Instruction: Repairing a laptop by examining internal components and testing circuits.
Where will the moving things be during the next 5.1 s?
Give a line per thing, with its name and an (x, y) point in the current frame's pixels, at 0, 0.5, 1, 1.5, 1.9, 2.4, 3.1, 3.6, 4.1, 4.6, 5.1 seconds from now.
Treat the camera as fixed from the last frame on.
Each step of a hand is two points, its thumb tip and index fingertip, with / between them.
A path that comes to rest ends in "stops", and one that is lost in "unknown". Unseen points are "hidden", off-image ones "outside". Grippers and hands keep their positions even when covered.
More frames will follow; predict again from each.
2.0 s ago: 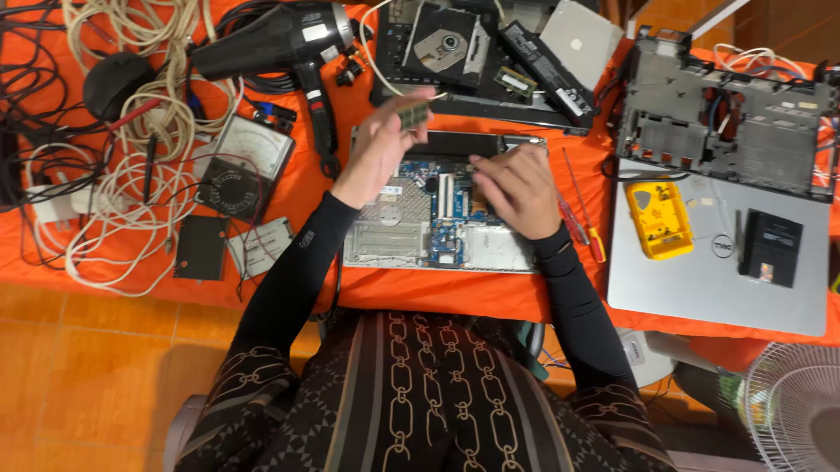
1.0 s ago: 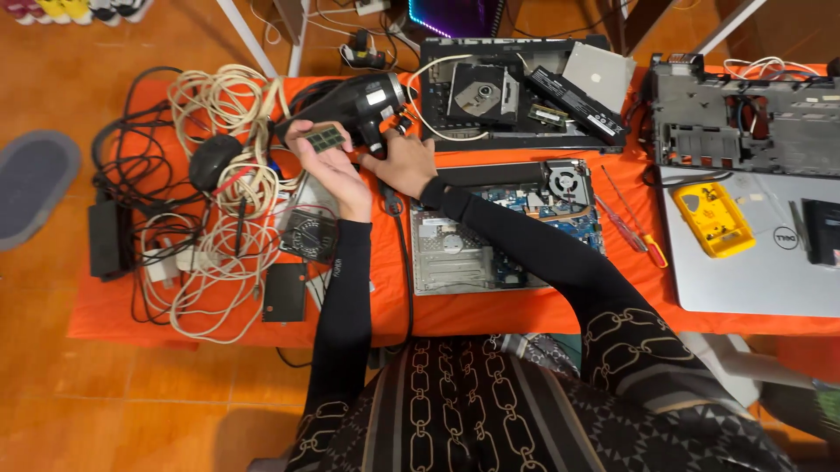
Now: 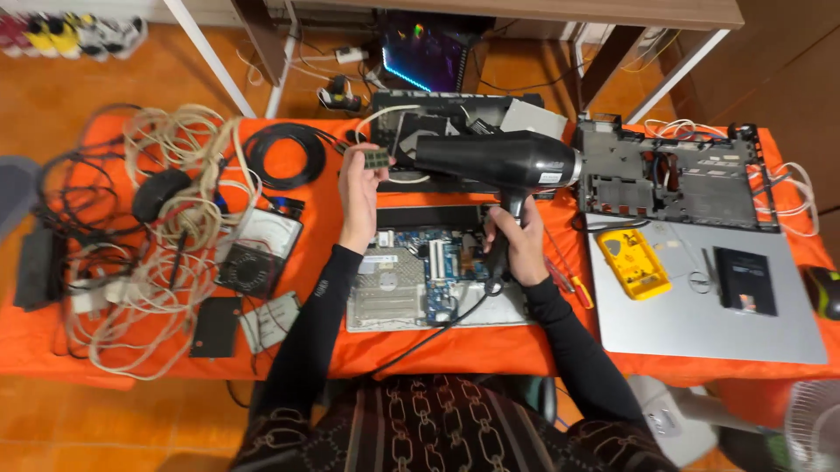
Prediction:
black hair dryer: (505, 161) (524, 168) (514, 173) (512, 176) (510, 173) (512, 172) (508, 171) stops
green RAM stick: (375, 159) (388, 158) (390, 154) (387, 154) (385, 154) (389, 155) (383, 162) (386, 166) (396, 164) (394, 162) (387, 162)
left hand: (353, 154)/(369, 152) (368, 157)/(392, 152) (405, 176)/(368, 137) (403, 174)/(370, 143) (401, 175)/(371, 143) (395, 171)/(375, 141) (359, 161)/(383, 149) (365, 161)/(385, 152) (385, 168)/(385, 154) (384, 170)/(378, 147) (378, 168)/(377, 150)

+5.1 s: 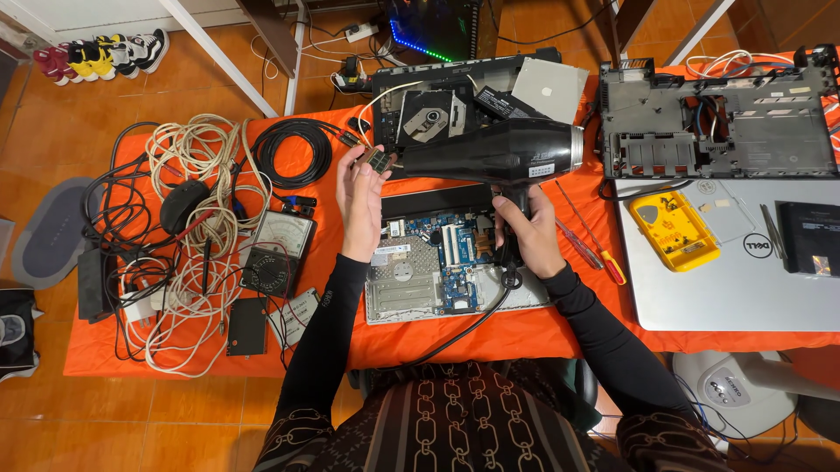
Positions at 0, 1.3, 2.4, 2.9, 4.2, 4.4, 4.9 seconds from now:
left hand: (364, 169)/(362, 149) (370, 169)/(367, 151) (351, 169)/(370, 150) (345, 171)/(361, 150) (346, 164)/(366, 148) stops

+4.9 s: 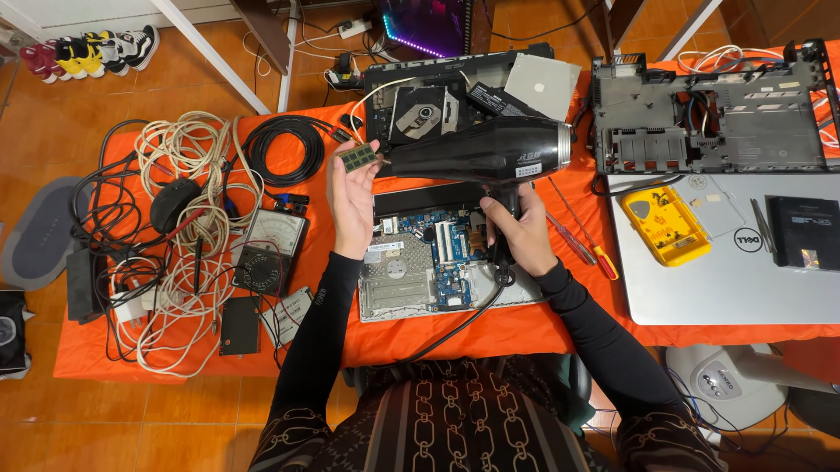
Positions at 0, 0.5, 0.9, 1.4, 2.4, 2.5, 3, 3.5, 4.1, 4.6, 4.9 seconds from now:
black hair dryer: (490, 151) (488, 151) (488, 151) (486, 150) (485, 153) (485, 152) (488, 152) (490, 152) (536, 187) (554, 236) (557, 244)
right hand: (487, 203)/(490, 194) (486, 202)/(488, 192) (485, 202)/(489, 192) (483, 201)/(486, 192) (483, 202)/(486, 194) (484, 203)/(487, 195) (485, 201)/(488, 194) (487, 202)/(491, 198) (521, 239)/(531, 240) (537, 279)/(548, 290) (541, 283)/(549, 293)

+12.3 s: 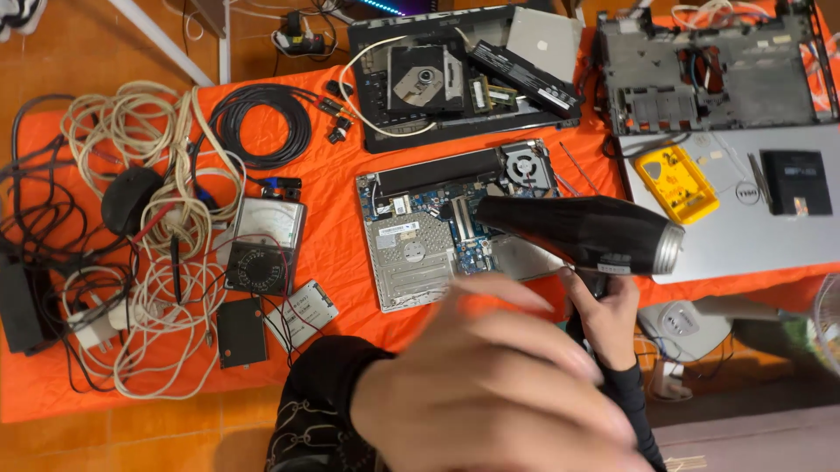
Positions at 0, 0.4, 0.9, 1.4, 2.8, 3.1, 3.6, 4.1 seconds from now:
left hand: (581, 459)/(611, 423) outside outside outside outside outside outside outside

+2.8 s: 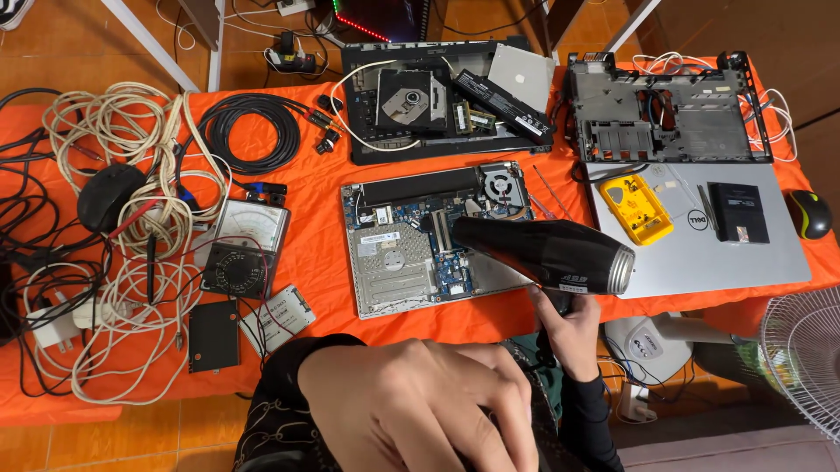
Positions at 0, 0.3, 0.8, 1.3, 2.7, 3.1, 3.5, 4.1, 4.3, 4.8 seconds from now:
black hair dryer: (551, 256) (551, 256) (547, 255) (549, 254) (554, 254) (553, 257) (548, 263) (546, 264) (549, 265) (517, 228)
left hand: outside outside outside outside outside/(489, 471) outside outside outside outside outside
right hand: (533, 289)/(541, 299) (533, 290)/(540, 300) (531, 290)/(539, 299) (531, 288)/(539, 301) (536, 289)/(542, 303) (535, 293)/(541, 306) (531, 297)/(538, 306) (530, 299)/(537, 308) (529, 299)/(536, 306) (503, 271)/(513, 285)

